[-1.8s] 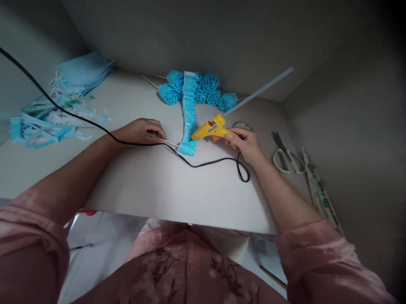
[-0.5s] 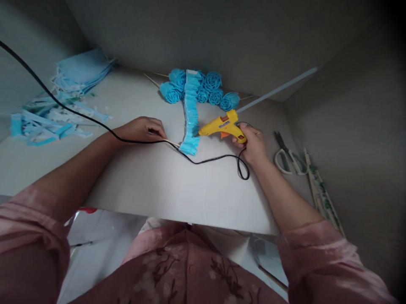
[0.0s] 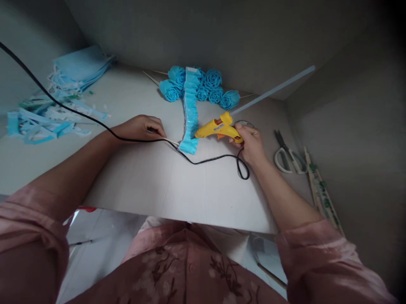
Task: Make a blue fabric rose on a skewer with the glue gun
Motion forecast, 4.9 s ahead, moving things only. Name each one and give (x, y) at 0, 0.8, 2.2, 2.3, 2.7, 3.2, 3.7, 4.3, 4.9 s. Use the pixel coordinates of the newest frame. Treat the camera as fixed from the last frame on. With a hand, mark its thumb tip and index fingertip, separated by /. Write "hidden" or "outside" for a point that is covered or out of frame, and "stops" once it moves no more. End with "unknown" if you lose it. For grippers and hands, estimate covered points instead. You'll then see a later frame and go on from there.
yellow hot glue gun: (219, 126) (217, 127) (221, 127) (220, 127) (225, 124) (227, 120) (220, 124) (219, 121) (219, 116)

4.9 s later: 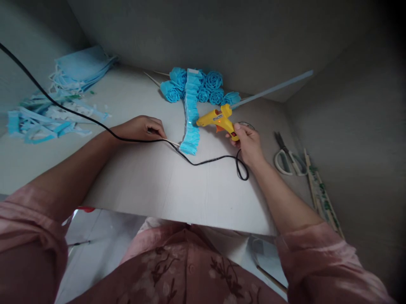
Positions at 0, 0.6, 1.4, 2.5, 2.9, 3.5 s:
yellow hot glue gun: (220, 117) (224, 111) (224, 107) (228, 106) (226, 112) (218, 125)
right hand: (233, 121)/(229, 132) (240, 117)/(233, 131) (235, 120)/(228, 126) (240, 118)/(236, 127) (242, 117)/(238, 129) (237, 120)/(234, 134)

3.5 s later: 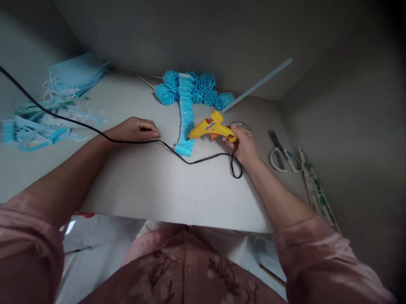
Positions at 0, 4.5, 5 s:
yellow hot glue gun: (212, 126) (220, 118) (222, 103)
right hand: (229, 120)/(228, 134) (236, 118)/(234, 131) (237, 104)/(230, 121)

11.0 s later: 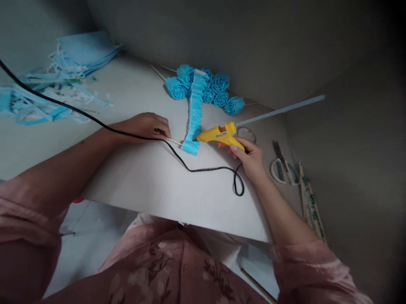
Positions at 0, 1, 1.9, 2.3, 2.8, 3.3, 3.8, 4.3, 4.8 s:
yellow hot glue gun: (224, 134) (231, 126) (235, 122) (227, 118) (223, 124) (226, 123) (225, 122) (223, 124) (221, 125)
right hand: (230, 145)/(227, 140) (235, 140)/(231, 136) (239, 135)/(234, 136) (234, 129)/(229, 132) (229, 135)/(225, 134) (231, 135)/(227, 133) (230, 135)/(226, 133) (229, 136)/(225, 133) (227, 137)/(223, 134)

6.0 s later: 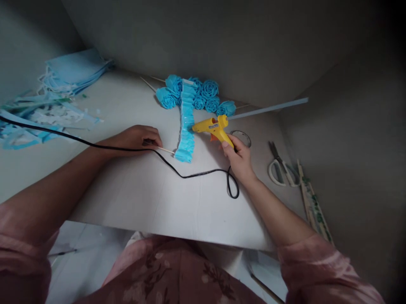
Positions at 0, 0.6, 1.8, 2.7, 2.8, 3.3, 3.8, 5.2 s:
yellow hot glue gun: (216, 127) (213, 129) (212, 130) (212, 129) (215, 128) (219, 126) (215, 136) (217, 135)

